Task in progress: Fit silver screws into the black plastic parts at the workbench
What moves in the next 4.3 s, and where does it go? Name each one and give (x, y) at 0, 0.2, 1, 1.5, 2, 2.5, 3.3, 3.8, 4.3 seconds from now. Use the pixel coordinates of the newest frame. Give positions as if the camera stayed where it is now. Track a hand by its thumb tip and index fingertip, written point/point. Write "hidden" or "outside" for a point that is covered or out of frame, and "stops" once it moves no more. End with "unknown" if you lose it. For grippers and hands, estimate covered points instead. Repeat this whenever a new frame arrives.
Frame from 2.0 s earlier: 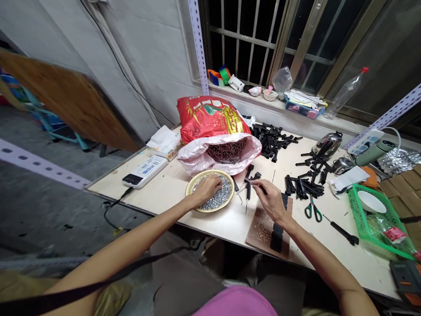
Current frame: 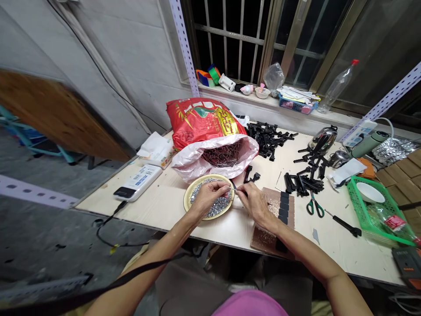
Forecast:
black plastic part with metal pin: (242, 192) (268, 201) (268, 204) (269, 206) (271, 207) (289, 205) (313, 206) (317, 221) (307, 235)
left hand: (231, 187)/(229, 188) (233, 186)/(231, 188) (234, 190)/(232, 190) (234, 191)/(232, 192) (236, 192)/(232, 193) (251, 203)/(249, 197) (259, 240)/(271, 214) stops
right hand: (237, 191)/(236, 191) (237, 190)/(237, 191) (235, 193)/(236, 193) (235, 193)/(236, 194) (237, 195)/(235, 192) (261, 202)/(257, 200) (289, 198)/(287, 200) (291, 220)/(288, 226) (283, 230)/(280, 235)

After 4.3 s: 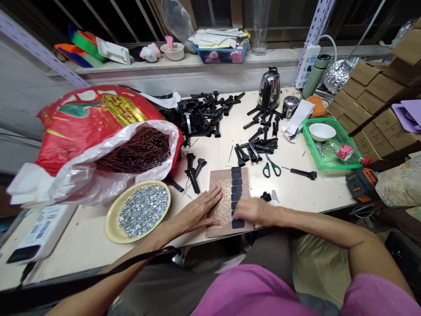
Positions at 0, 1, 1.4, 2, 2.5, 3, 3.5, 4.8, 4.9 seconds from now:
black plastic part with metal pin: (264, 197) (252, 267) hidden hidden hidden hidden hidden hidden hidden
black plastic part with metal pin: (193, 182) (193, 179) (191, 177) (170, 240) (204, 212) (197, 194) (190, 196) (195, 193) (195, 193)
left hand: (219, 221)/(225, 192) (194, 188)/(204, 185) (196, 183)/(200, 185) (190, 205)/(193, 215) (143, 193)/(150, 193) (138, 192)/(139, 197) (126, 199)/(131, 201) (118, 203)/(136, 201) (118, 204)/(135, 201)
right hand: (236, 204)/(238, 209) (222, 250)/(229, 251) (213, 260)/(213, 273) (190, 200)/(191, 203) (185, 185)/(194, 187) (160, 196)/(153, 194) (151, 200)/(137, 198) (151, 199)/(157, 198) (151, 199)/(157, 197)

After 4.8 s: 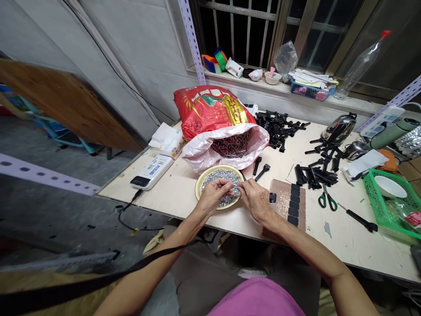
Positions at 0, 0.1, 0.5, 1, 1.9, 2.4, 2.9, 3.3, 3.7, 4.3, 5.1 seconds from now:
black plastic part with metal pin: (271, 197) (271, 198) (271, 198) (270, 200) (272, 199) (272, 200) (258, 193) (275, 201) (275, 202) (273, 204) (308, 197)
left hand: (234, 183)/(230, 184) (234, 183)/(230, 184) (234, 183)/(230, 185) (233, 183)/(229, 185) (232, 182)/(230, 184) (232, 182)/(231, 184) (233, 184)/(232, 183) (237, 185)/(234, 186) (238, 183)/(235, 184) (239, 183)/(236, 185) (263, 215)/(267, 202)
right hand: (237, 187)/(237, 187) (238, 187)/(238, 187) (237, 187)/(238, 188) (237, 188)/(237, 187) (238, 187)/(239, 187) (240, 188)/(238, 187) (241, 188)/(239, 189) (242, 190)/(240, 191) (242, 190)/(241, 190) (241, 190)/(241, 189) (296, 192)/(292, 193)

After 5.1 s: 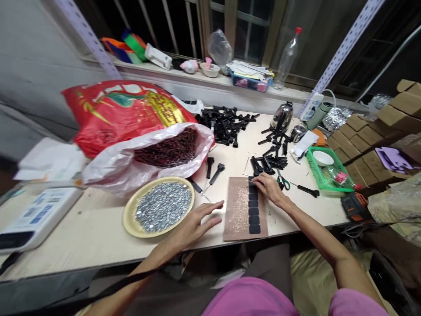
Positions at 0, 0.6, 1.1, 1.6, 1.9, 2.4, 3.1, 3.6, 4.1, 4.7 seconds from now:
black plastic part with metal pin: (263, 183) (274, 195) (282, 205) (280, 191) (286, 218) hidden hidden hidden hidden hidden
black plastic part with metal pin: (216, 174) (216, 174) (216, 174) (216, 174) (216, 174) (216, 174) (237, 198) (219, 192) (225, 196) (228, 196)
left hand: (217, 217)/(223, 201) (227, 232)/(237, 205) (228, 232)/(236, 206) (228, 233)/(236, 207) (221, 201)/(222, 197) (206, 182)/(210, 182) (167, 195)/(169, 193) (161, 193)/(163, 195) (161, 190)/(158, 188) (169, 188)/(168, 188)

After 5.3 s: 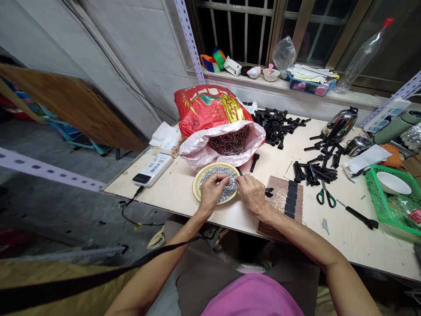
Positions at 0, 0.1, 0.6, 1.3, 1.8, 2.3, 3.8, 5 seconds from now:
black plastic part with metal pin: (266, 191) (268, 190) (268, 190) (263, 204) (262, 195) (278, 195) (251, 190) (246, 209)
left hand: (229, 177)/(229, 178) (230, 176)/(229, 176) (234, 177)/(230, 177) (238, 179)/(234, 181) (245, 181)/(242, 181) (249, 180)/(243, 182) (256, 178)/(252, 177) (272, 187)/(266, 189)
right hand: (237, 180)/(236, 183) (238, 179)/(237, 183) (238, 180)/(237, 183) (237, 183)/(242, 190) (243, 182)/(248, 189) (248, 182)/(249, 187) (259, 179)/(254, 175) (270, 183)/(264, 183)

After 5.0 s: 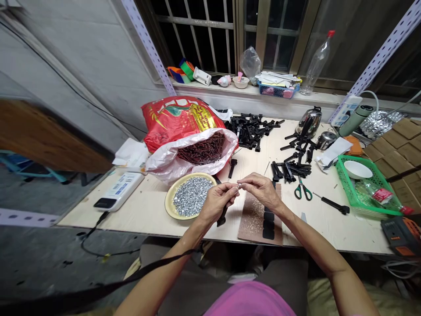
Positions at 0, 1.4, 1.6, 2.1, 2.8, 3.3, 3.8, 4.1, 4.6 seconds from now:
black plastic part with metal pin: (223, 215) (216, 221) (217, 220) (221, 219) (222, 217) (235, 200) (252, 189) (289, 189) (297, 206)
left hand: (240, 188)/(238, 191) (242, 194)/(238, 197) (243, 193)/(239, 197) (241, 192)/(237, 196) (243, 190)/(239, 196) (240, 185)/(236, 186) (247, 181)/(245, 179) (252, 207)/(254, 195) (252, 217)/(254, 196)
right hand: (239, 184)/(235, 185) (241, 191)/(238, 193) (241, 190)/(240, 194) (240, 190)/(238, 191) (238, 191)/(238, 188) (243, 182)/(246, 187) (251, 187)/(247, 188) (281, 189)/(278, 191) (276, 207)/(276, 214)

